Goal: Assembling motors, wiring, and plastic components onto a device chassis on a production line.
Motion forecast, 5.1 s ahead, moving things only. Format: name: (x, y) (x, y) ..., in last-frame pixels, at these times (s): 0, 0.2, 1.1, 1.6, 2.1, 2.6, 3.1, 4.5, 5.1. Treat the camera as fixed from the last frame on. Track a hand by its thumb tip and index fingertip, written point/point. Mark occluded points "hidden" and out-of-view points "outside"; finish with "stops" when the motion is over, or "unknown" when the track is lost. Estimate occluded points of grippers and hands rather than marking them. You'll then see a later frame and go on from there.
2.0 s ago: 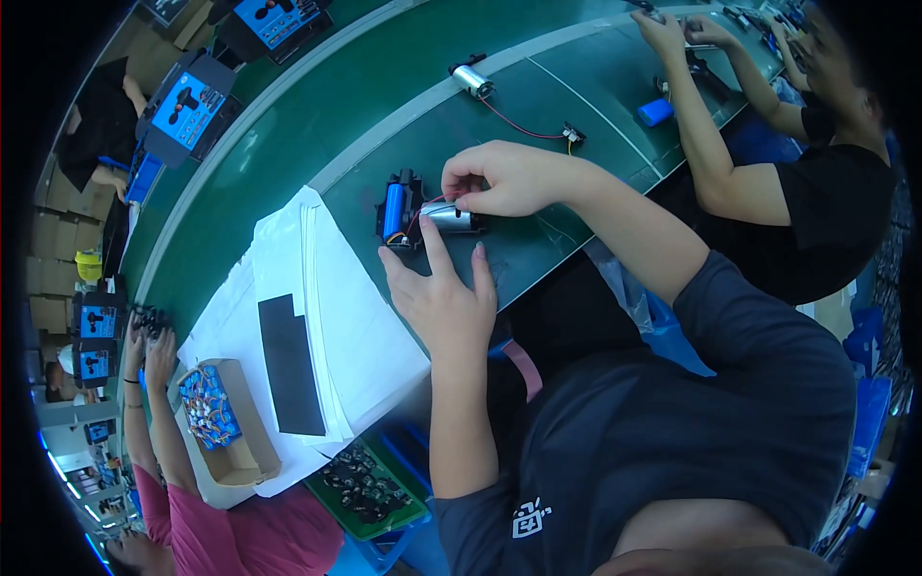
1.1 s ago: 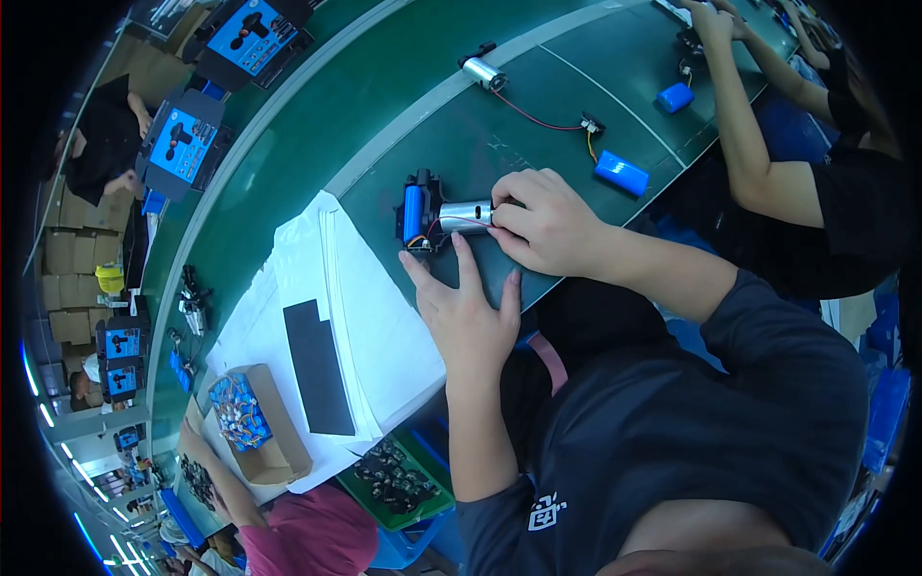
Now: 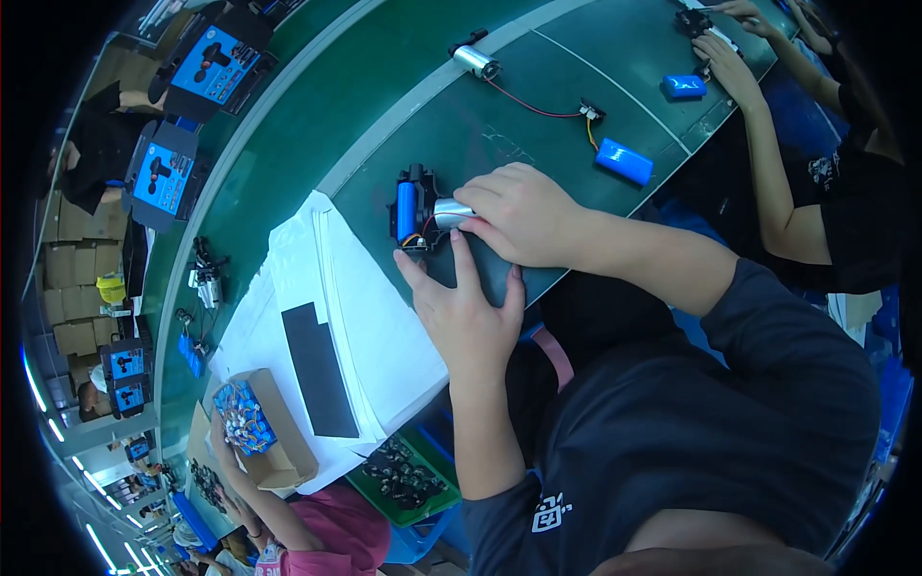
black chassis with motor and battery fitted: (435, 212) (435, 211) (441, 204) (440, 200) (441, 198) (445, 195) (449, 189) (466, 167) (454, 160)
left hand: (508, 270)/(457, 232) (508, 270)/(464, 229) (511, 267)/(461, 218) (510, 263)/(465, 222) (511, 260)/(467, 221) (487, 250)/(445, 212) (480, 245)/(444, 213) (529, 228)/(483, 189) (485, 207)/(453, 184)
right hand: (473, 227)/(463, 200) (481, 224)/(460, 197) (499, 225)/(484, 215) (507, 227)/(482, 221) (514, 227)/(488, 218) (508, 245)/(475, 219) (503, 242)/(474, 217) (529, 181)/(498, 162) (496, 183)/(483, 164)

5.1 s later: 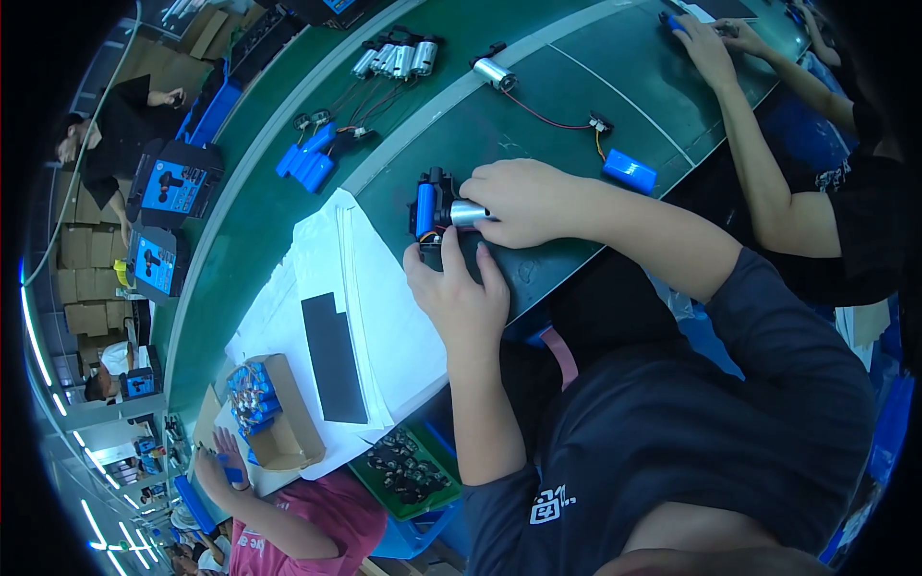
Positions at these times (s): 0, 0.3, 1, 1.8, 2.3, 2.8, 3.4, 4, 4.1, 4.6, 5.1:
black chassis with motor and battery fitted: (448, 210) (424, 206) (426, 192) outside outside stops
bunch of silver motors with wired batteries: (399, 59) (399, 59) (399, 59) (399, 59) (399, 59) outside outside outside outside (471, 109) (479, 111)
left hand: (477, 253)/(448, 230) (474, 257)/(439, 232) (358, 184)/(370, 179) (406, 213)/(399, 225) (418, 117)/(416, 116) outside outside outside outside (454, 108)/(446, 109) (439, 108)/(412, 127)
right hand: (489, 231)/(480, 206) (474, 218)/(478, 200) (467, 220)/(471, 187) outside outside outside outside outside outside (469, 91)/(471, 63) (493, 83)/(494, 64)

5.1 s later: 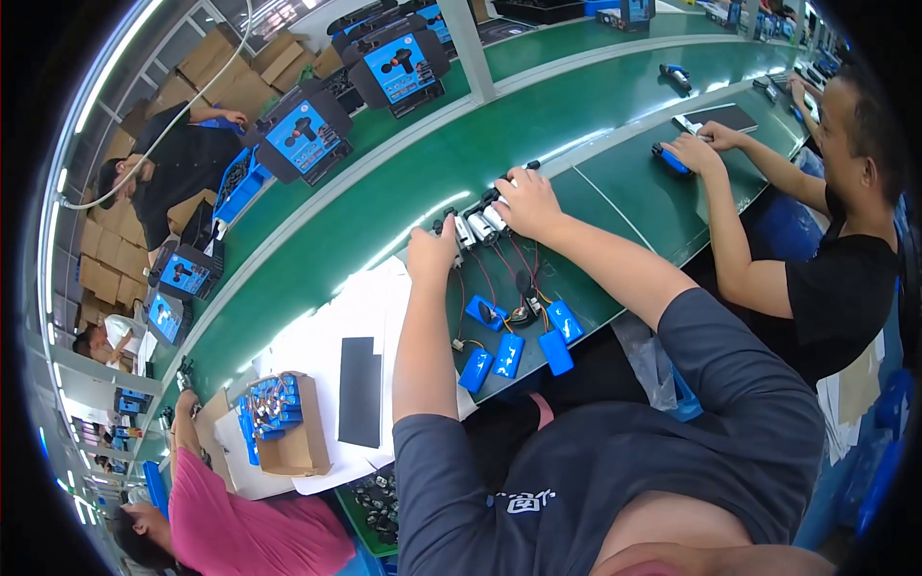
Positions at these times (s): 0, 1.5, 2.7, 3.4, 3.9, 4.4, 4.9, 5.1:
bunch of silver motors with wired batteries: (477, 226) (539, 162) (558, 142) (558, 142) (558, 142) (565, 137) (611, 94) (611, 94)
silver motor with wired battery: (486, 241) (486, 241) (486, 241) (486, 241) (486, 241) (597, 124) (633, 90) (633, 90)
left hand: (449, 220)/(424, 232) (516, 157)/(490, 149) (640, 242)/(635, 208) (578, 289)/(552, 239) (588, 214)/(563, 175) (558, 160)/(547, 141) (590, 197)/(573, 167) (585, 203)/(566, 175)
right hand: (496, 206)/(500, 189) (576, 173)/(571, 158) (619, 215)/(617, 206) (647, 214)/(647, 184) (621, 181)/(609, 147) (576, 149)/(562, 137) (623, 202)/(613, 169) (628, 214)/(617, 184)

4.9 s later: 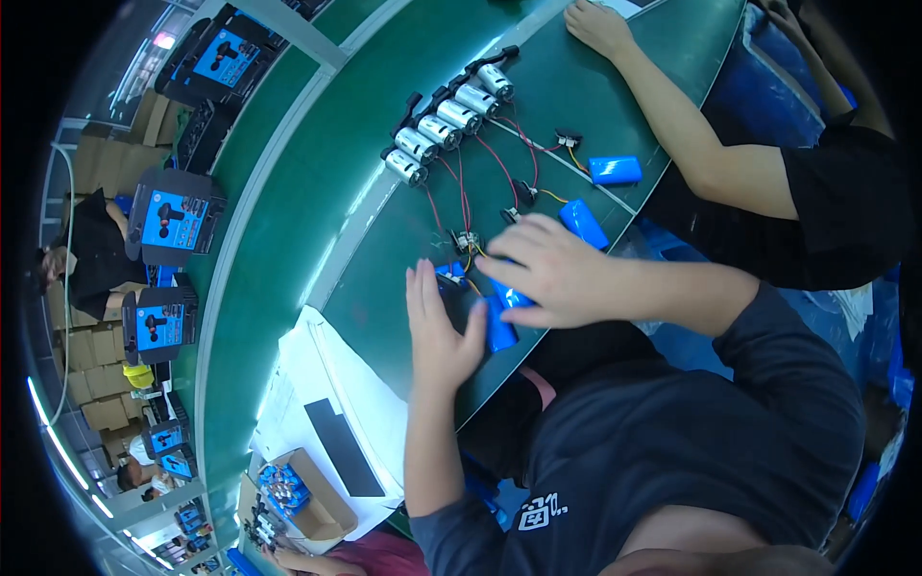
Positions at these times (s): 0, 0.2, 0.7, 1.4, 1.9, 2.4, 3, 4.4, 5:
blue battery pack: hidden hidden hidden (392, 241) (486, 237) (524, 187) (533, 175) stops
blue battery pack: hidden hidden hidden (441, 229) (521, 190) (548, 169) (549, 150) stops
small black foam pad: hidden hidden hidden hidden hidden hidden hidden (336, 317) (408, 30)
left hand: (466, 296)/(427, 258) (463, 300)/(424, 268) (536, 294)/(492, 259) (405, 243)/(383, 241) (500, 234)/(476, 239) (559, 201)/(533, 195) (355, 327)/(310, 330) (355, 330)/(314, 341) (345, 279)/(325, 286)
right hand: (512, 306)/(485, 259) (526, 308)/(500, 271) (558, 246)/(531, 213) (438, 256)/(434, 205) (540, 217)/(509, 183) (553, 179)/(529, 159) (388, 286)/(367, 285) (343, 307)/(340, 299) (440, 81)/(407, 46)

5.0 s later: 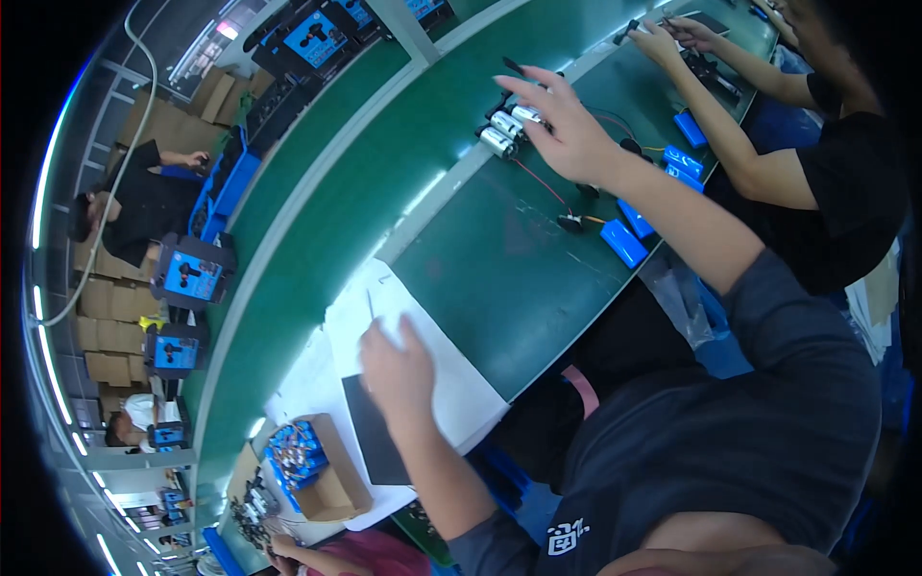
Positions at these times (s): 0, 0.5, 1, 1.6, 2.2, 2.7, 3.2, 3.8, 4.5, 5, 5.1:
silver motor with wired battery: (497, 141) hidden hidden (444, 172) (401, 262) (391, 259) (400, 262) (419, 254) stops
blue battery pack: (624, 242) (624, 242) (624, 242) (624, 242) (564, 241) (556, 295) (572, 286) stops
small black foam pad: (513, 66) (502, 69) (496, 71) (507, 118) (521, 189) (500, 250) (420, 185) (427, 239) (433, 247) (430, 249) (429, 253)
left hand: (404, 317)/(378, 320) (493, 123)/(484, 144) (493, 117)/(470, 132) (434, 161)/(444, 163) (376, 254)/(376, 244) (363, 252)/(373, 243) (378, 243)/(399, 233) (394, 244)/(421, 225) (406, 238)/(421, 223) stops
right hand: (537, 126)/(511, 83) (498, 127)/(488, 84) (504, 104)/(493, 80) (504, 109)/(499, 90) (546, 246)/(516, 198) (542, 293)/(506, 263) (428, 182)/(429, 175) (429, 233)/(434, 238) (429, 237)/(432, 237) (432, 241)/(414, 231) (431, 241)/(413, 233)

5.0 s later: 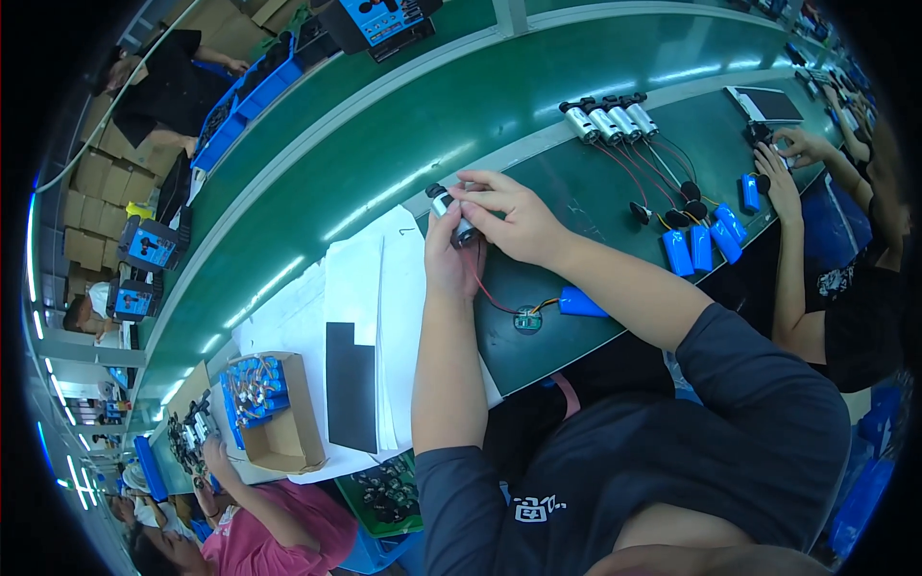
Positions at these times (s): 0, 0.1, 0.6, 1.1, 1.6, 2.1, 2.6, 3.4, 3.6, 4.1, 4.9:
silver motor with wired battery: (454, 216) (450, 219) (473, 169) (480, 178) (487, 186) (494, 195) (490, 206) (489, 178) (498, 177) (498, 163) (508, 160)
black plastic housing shell: hidden hidden hidden hidden hidden outside (684, 315) (423, 206) (442, 199) (462, 215) (419, 206)
left hand: (441, 204)/(460, 186) (441, 207)/(458, 187) (459, 139)/(470, 146) (504, 91)/(510, 98) (481, 145)/(471, 145) (499, 167)/(493, 169) (464, 158)/(445, 153) (422, 202)/(445, 204) (429, 196)/(460, 199) (438, 215)/(484, 209) (414, 211)/(441, 209)
right hand: (469, 211)/(453, 195) (468, 211)/(450, 197) (604, 311)/(623, 297) outside (631, 573)/outside outside/(669, 575) (665, 317)/(691, 289) (481, 200)/(508, 179) (489, 194)/(519, 192) (483, 159)/(502, 178) (492, 149)/(512, 171)

